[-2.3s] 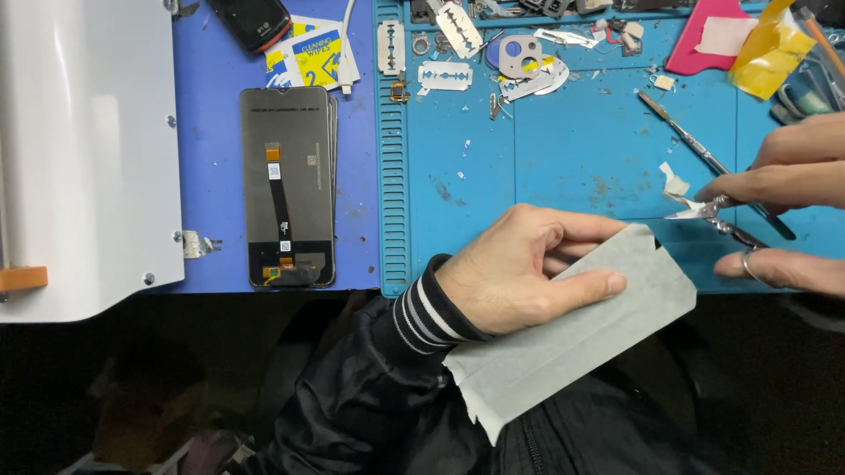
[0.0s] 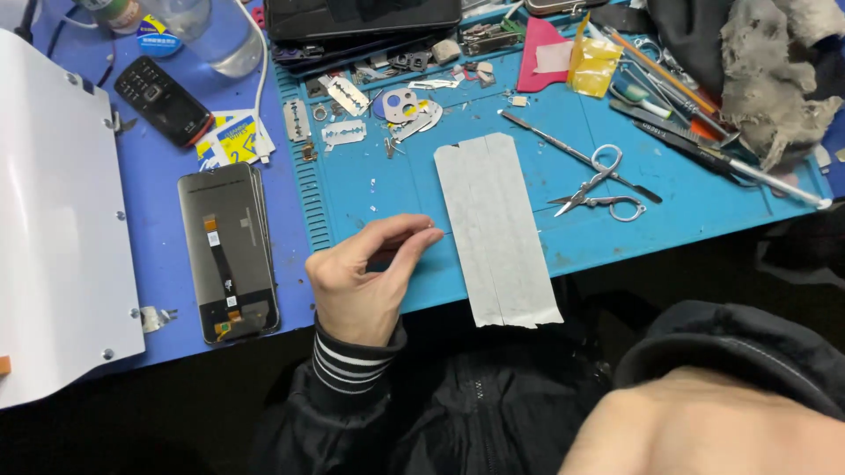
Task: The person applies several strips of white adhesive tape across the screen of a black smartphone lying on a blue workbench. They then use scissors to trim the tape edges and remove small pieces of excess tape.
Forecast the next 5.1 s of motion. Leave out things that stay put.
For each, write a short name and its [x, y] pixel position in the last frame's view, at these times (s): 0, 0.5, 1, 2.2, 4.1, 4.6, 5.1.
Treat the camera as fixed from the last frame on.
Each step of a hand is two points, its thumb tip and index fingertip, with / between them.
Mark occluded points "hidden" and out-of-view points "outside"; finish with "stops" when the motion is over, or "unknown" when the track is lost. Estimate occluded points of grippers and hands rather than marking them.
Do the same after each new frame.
smartphone covered in white tape: [498, 231] [498, 231] [498, 231] [498, 231] [498, 231] [517, 172] [513, 267]
left hand: [431, 230]/[423, 226] [445, 240]/[422, 237] [445, 247]/[411, 261] [418, 235]/[435, 225] [512, 232]/[582, 259] [545, 296]/[454, 127] [486, 282]/[452, 198]

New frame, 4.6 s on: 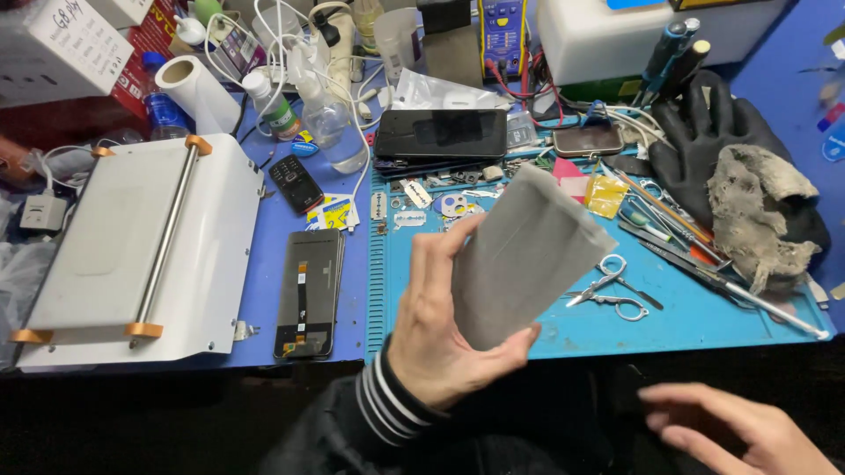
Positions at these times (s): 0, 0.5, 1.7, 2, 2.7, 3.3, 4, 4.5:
smartphone covered in white tape: [528, 257] [531, 342] [490, 353] [494, 354] [499, 364] [500, 361] [501, 367] [502, 372]
small silver scissors: [603, 290] [603, 290] [618, 306] [569, 313] [555, 311] [556, 309] [583, 311] [579, 320]
left hand: [531, 335]/[479, 217] [496, 329]/[484, 272] [483, 304]/[499, 278] [485, 307]/[500, 283] [494, 320]/[506, 296] [492, 317]/[506, 292] [496, 322]/[510, 305] [501, 329]/[514, 317]
right hand: [670, 438]/[645, 393] [546, 338]/[535, 308] [604, 321]/[591, 316] [559, 343]/[563, 298] [548, 340]/[549, 298] [548, 345]/[552, 296] [589, 346]/[575, 299] [586, 361]/[570, 306]

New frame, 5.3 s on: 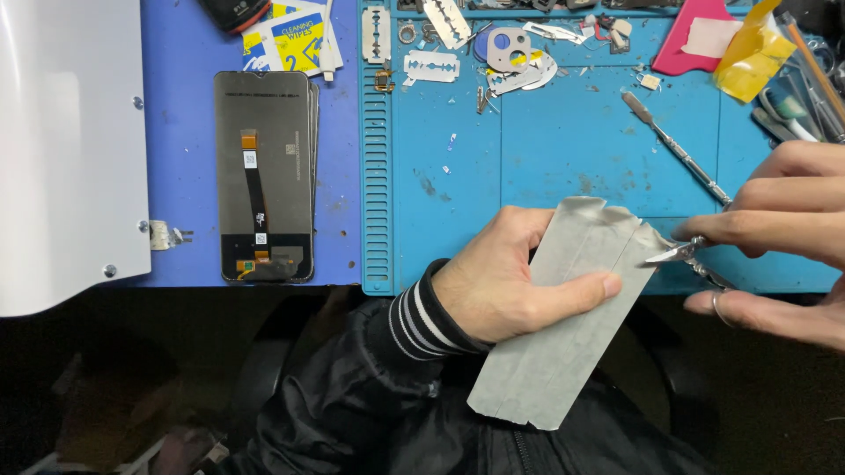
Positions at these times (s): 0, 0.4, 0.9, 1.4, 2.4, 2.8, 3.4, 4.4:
small silver scissors: [691, 256] [681, 254] [693, 249] [686, 266] [665, 247] [672, 250] [664, 249] [665, 250]
left hand: [613, 282]/[623, 255] [616, 285]/[618, 264] [615, 286]/[616, 267] [613, 289]/[588, 294] [613, 287]/[619, 270] [615, 289]/[620, 277] [612, 288]/[606, 284] [616, 289]/[590, 294]
right hand: [696, 315]/[678, 236] [691, 311]/[671, 233] [709, 297]/[680, 238] [699, 322]/[680, 254] [668, 296]/[653, 230] [686, 300]/[665, 234] [676, 308]/[663, 238] [667, 308]/[678, 242]

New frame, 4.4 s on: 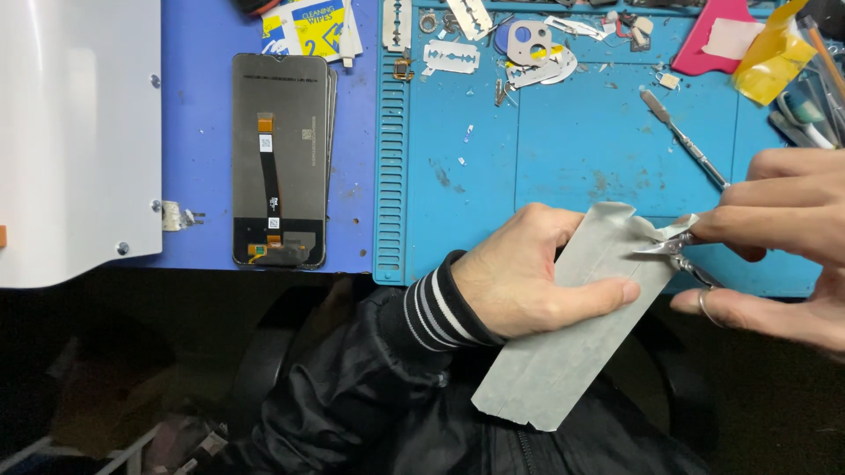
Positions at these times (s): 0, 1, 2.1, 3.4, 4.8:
smartphone covered in white tape: [574, 319] [569, 323] [564, 328] [587, 339] [575, 256]
small silver scissors: [677, 251] [659, 255] [656, 267] [725, 270] [744, 230]
trimmed strip of white tape: [668, 226] [641, 236] [635, 238] [707, 263] [707, 226]
left hand: [631, 286]/[604, 291] [630, 292]/[606, 291] [635, 300]/[635, 295] [629, 304]/[662, 271] [567, 207]/[513, 93]
right hand: [678, 308]/[691, 243] [660, 305]/[645, 239] [643, 303]/[680, 258] [705, 313]/[692, 273] [711, 273]/[719, 222]

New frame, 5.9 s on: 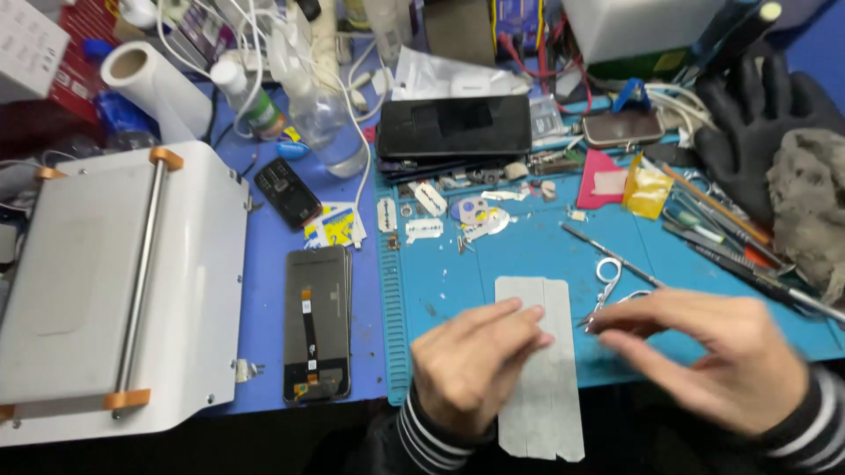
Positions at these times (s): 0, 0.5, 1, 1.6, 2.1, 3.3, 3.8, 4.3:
left hand: [551, 334]/[539, 318] [551, 331]/[564, 327] [522, 315]/[520, 310] [538, 333]/[550, 327] [545, 335]/[540, 334] [517, 306]/[522, 299] [492, 328]/[499, 319] [493, 426]/[516, 450]
right hand: [608, 346]/[594, 323] [568, 320]/[560, 301] [543, 349]/[536, 311] [556, 330]/[559, 312] [557, 336]/[551, 327] unknown

